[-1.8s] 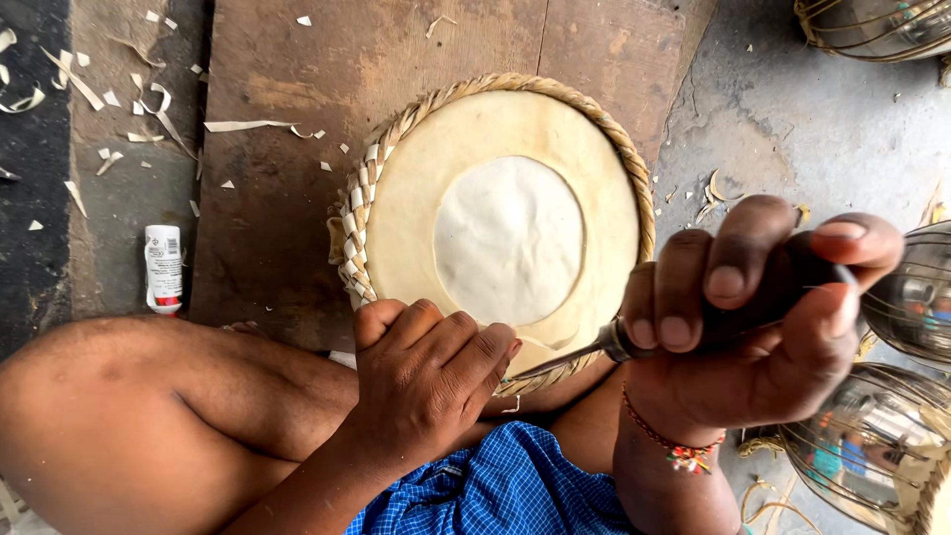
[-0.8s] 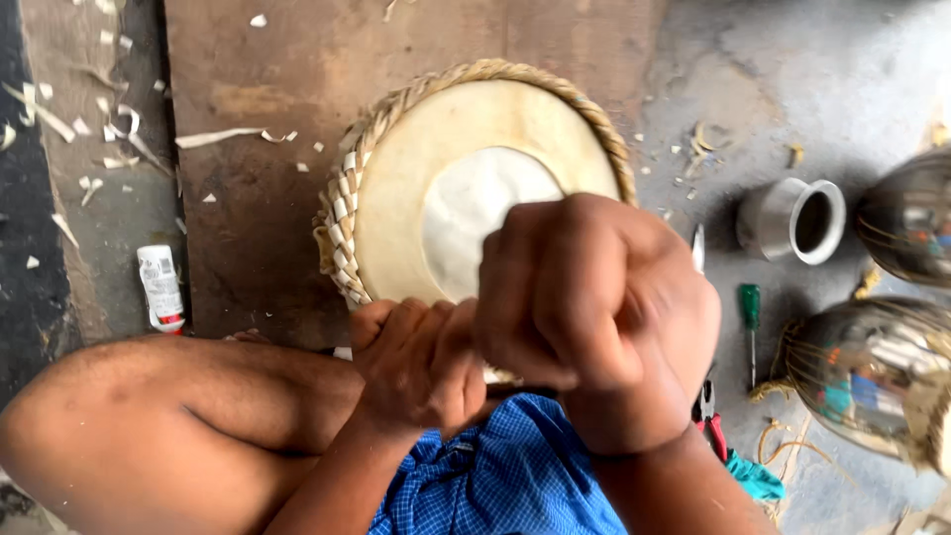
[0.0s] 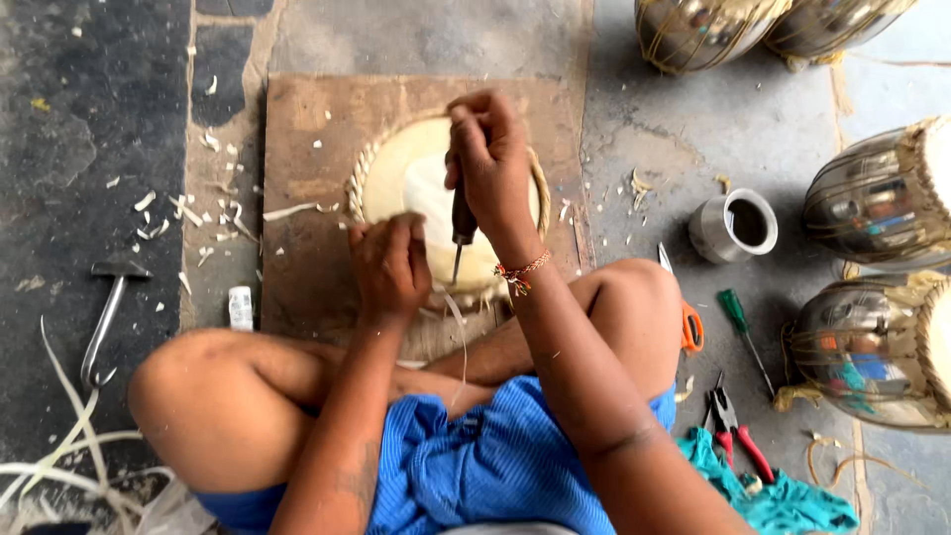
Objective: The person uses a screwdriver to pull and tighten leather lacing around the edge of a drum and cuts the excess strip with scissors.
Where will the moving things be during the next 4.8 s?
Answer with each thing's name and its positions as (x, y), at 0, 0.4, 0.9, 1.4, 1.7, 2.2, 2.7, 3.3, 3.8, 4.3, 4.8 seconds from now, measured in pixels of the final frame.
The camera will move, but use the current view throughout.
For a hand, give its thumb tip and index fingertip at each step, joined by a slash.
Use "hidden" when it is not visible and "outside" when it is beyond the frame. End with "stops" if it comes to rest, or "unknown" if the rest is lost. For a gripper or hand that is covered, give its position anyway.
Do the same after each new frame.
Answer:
wooden-handled screwdriver: (464, 215) (456, 195) stops
pale leather lacing strip: (456, 315) (466, 318) (451, 329) (442, 324) (449, 324) (450, 321) (447, 321) (452, 319) (462, 316) (471, 313) (485, 303)
left hand: (419, 228)/(424, 220) (442, 286)/(431, 267) (429, 295)/(422, 280) (433, 311)/(447, 315) (463, 331)/(460, 313) (450, 320)/(452, 312) (441, 308)/(441, 305) (451, 306)/(451, 306) (464, 301)/(462, 304) (469, 307)/(464, 303) (471, 294)/(481, 271)
right hand: (454, 115)/(447, 117) (480, 259)/(501, 259) (460, 365)/(445, 358) (465, 345)/(460, 353) (470, 344)/(465, 328) (475, 315)/(484, 300) (484, 319)/(487, 307) (477, 315)/(479, 294) (480, 306)/(482, 284) (487, 306)/(494, 293) (505, 291)/(520, 285)

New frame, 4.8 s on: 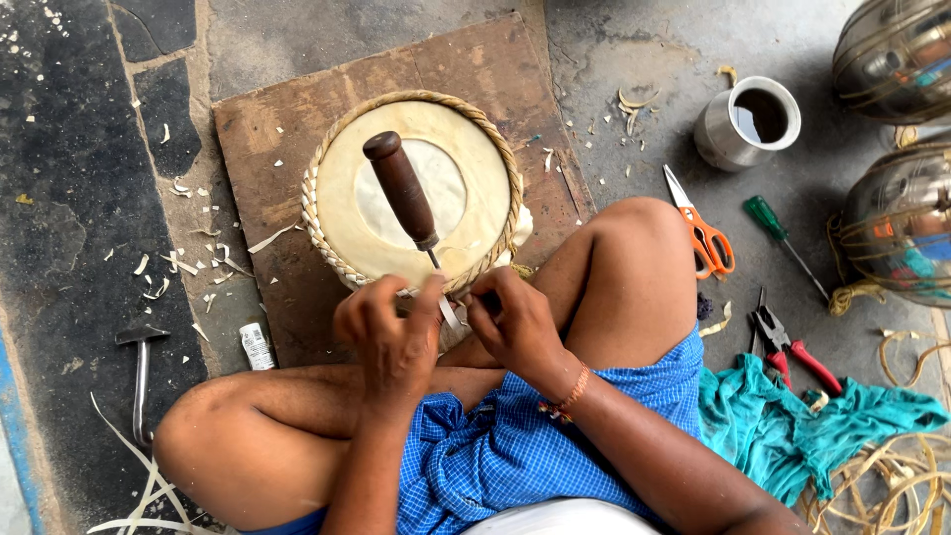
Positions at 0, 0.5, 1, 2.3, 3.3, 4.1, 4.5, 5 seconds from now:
drum with cream head and braided rim: (412, 193) (408, 203) (439, 200) (407, 197) (415, 202) (416, 201) (414, 196) (410, 194)
wooden-handled screwdriver: (404, 198) (398, 179) (495, 381) (500, 283) (509, 209) (452, 237) (544, 256) (573, 314)
pale leather lacing strip: (449, 312) (449, 305) (447, 306) (443, 271) (453, 255) stops
left hand: (435, 305)/(435, 283) (444, 306)/(451, 283) (434, 299)/(431, 285) (455, 298)/(426, 291) (462, 297)/(451, 271) (465, 292)/(444, 282) (464, 287)/(448, 282) (455, 280)/(450, 276)
right hand: (467, 295)/(480, 287) (358, 113)/(351, 66) (486, 409)/(456, 378) (546, 241)/(551, 237) (523, 181)/(569, 127) (456, 266)/(430, 218) (557, 277)/(537, 254) (577, 340)/(544, 286)

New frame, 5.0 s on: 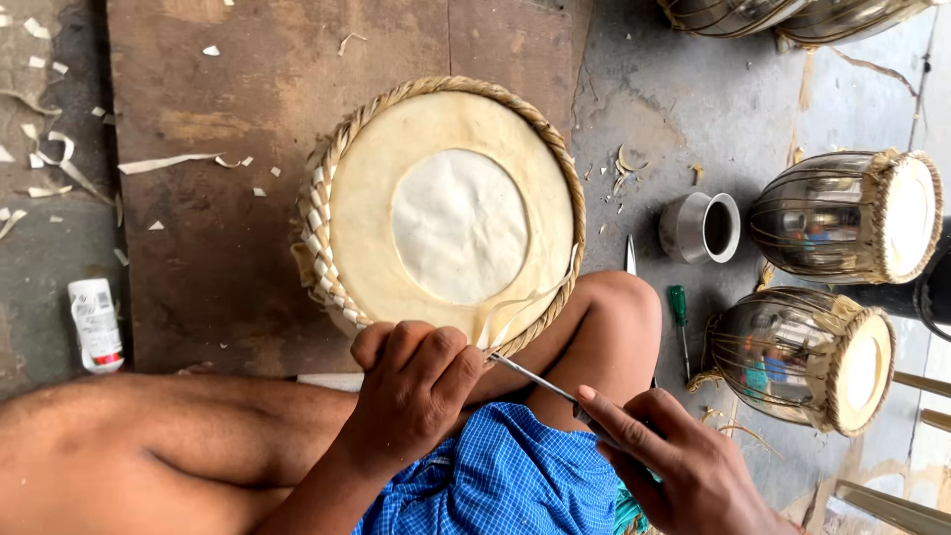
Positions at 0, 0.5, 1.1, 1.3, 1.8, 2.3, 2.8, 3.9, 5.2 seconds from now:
drum with cream head and braided rim: (446, 223) (447, 233) (447, 251) (473, 265) (469, 262) (469, 262) (461, 256) (463, 257) (470, 258)
wooden-handled screwdriver: (606, 431) (571, 455) (510, 476) (557, 514) (557, 514) (557, 514) (517, 457) (498, 456) (504, 458)
pale leather lacing strip: (498, 322) (498, 322) (492, 345) (518, 357) (501, 364) (502, 361) (490, 356) (490, 350) (488, 369)
left hand: (479, 356)/(478, 353) (483, 367)/(479, 363) (486, 336)/(489, 326) (492, 376)/(507, 369) (517, 399)/(506, 387) (498, 372)/(485, 368) (469, 354)/(454, 359) (478, 360)/(464, 355) (478, 398)/(483, 362)
right hand: (599, 458)/(582, 390) (547, 473)/(552, 409) (505, 487)/(494, 411) (562, 431)/(540, 390) (527, 401)/(511, 385) (546, 435)/(550, 416) (509, 462)/(481, 409) (480, 468)/(497, 403) (514, 397)/(522, 390)

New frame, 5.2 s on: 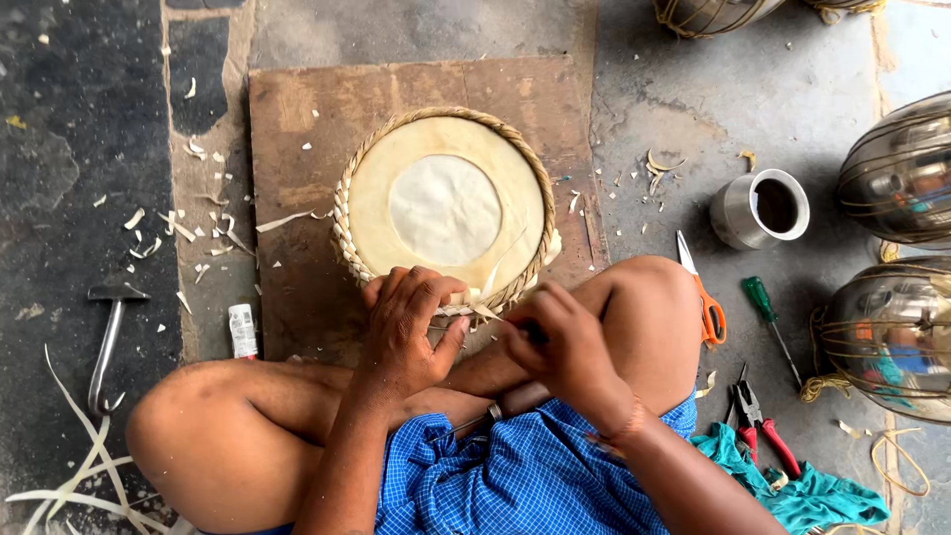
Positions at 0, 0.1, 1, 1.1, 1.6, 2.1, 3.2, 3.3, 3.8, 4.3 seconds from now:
wooden-handled screwdriver: (517, 401) (517, 401) (517, 401) (517, 401) (604, 381) (587, 224) (611, 329) (614, 327) (593, 337) (556, 372)
pale leather lacing strip: (483, 309) (495, 320) (480, 313) (498, 325) (504, 310) (507, 318) (514, 316) (514, 317) (505, 311) (499, 311)
left hand: (468, 323)/(464, 290) (469, 328)/(463, 290) (474, 315)/(462, 302) (470, 313)/(455, 299) (480, 307)/(462, 293) (485, 308)/(473, 292) (493, 307)/(483, 292) (492, 304)/(481, 293) (480, 296)/(475, 287) (482, 303)/(471, 293)
right hand: (505, 331)/(512, 325) (524, 327)/(525, 334) (524, 310)/(517, 326) (531, 360)/(527, 347) (601, 398)/(593, 332) (657, 204)/(652, 176) (625, 355)/(588, 310) (628, 359)/(586, 312) (595, 362)/(564, 307) (545, 389)/(542, 336)

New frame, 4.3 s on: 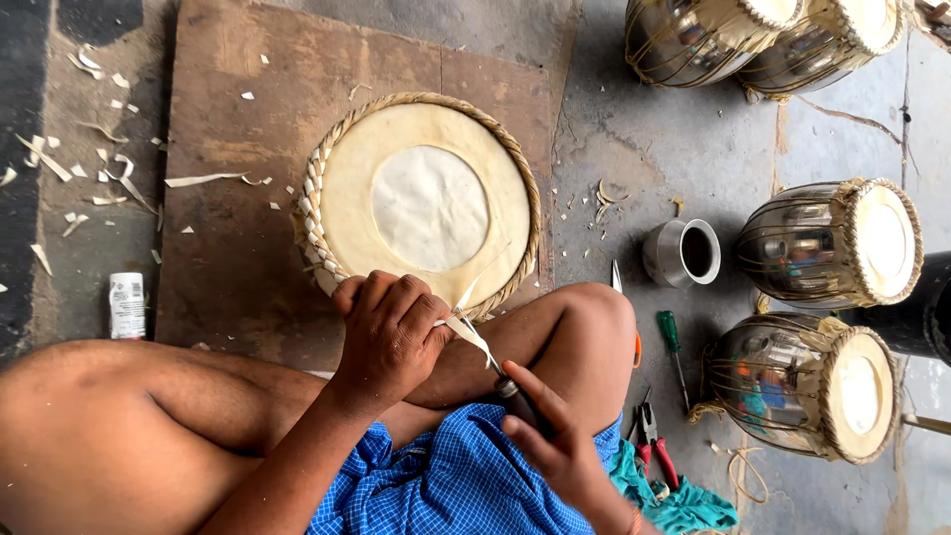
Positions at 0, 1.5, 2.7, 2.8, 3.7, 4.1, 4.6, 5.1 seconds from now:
wooden-handled screwdriver: (520, 404) (494, 432) (481, 421) (480, 422) (463, 403) (463, 403) (559, 435) hidden
pale leather lacing strip: (470, 334) (479, 308) (481, 332) (480, 332) (482, 331) (487, 334) (486, 344) (479, 341)
left hand: (450, 323)/(443, 312) (492, 313)/(467, 313) (448, 301)/(434, 306) (449, 300)/(435, 305) (453, 304)/(439, 307) (463, 314)/(452, 314) stops
right hand: (504, 421)/(505, 363) (499, 318)/(474, 285) (468, 416)/(448, 376) (467, 416)/(448, 376) (437, 412)/(467, 359) (438, 414)/(469, 359) (532, 453)/(535, 399) (478, 349)/(488, 321)

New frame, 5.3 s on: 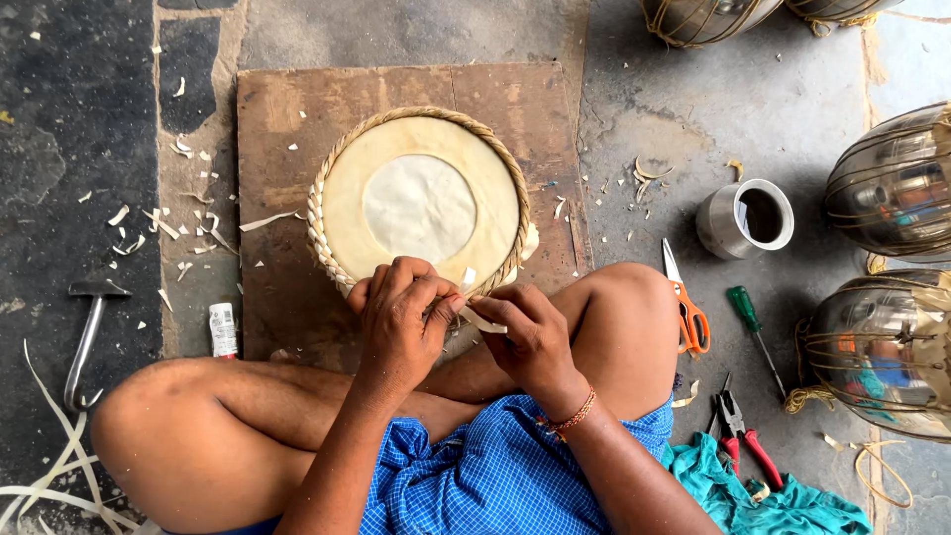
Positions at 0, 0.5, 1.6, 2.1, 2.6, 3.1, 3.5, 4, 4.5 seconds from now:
drum with cream head and braided rim: (419, 208) (423, 202) (424, 210) (431, 216) (382, 174) (358, 191) (391, 239) (388, 233) (387, 224)
wooden-handled screwdriver: hidden hidden hidden hidden (476, 304) (536, 339) (516, 297) (505, 299) (509, 302)
pale leather lacing strip: (480, 320) (481, 316) (482, 324) (487, 332) (396, 212) (364, 181) (445, 166) (455, 172) (455, 172)
left hand: (462, 299)/(453, 295) (466, 293)/(458, 292) (461, 318)/(456, 288) (453, 323)/(449, 297) (406, 217)/(384, 203) (375, 187)/(358, 207) (416, 200)/(410, 195) (453, 238)/(410, 197) (453, 235)/(408, 195)
right hand: (482, 324)/(479, 305) (506, 316)/(510, 300) (503, 310)/(506, 339) (549, 301)/(537, 335) (507, 298)/(494, 276) (548, 347)/(538, 321) (520, 323)/(521, 274) (517, 308)/(508, 273) (525, 315)/(516, 281)

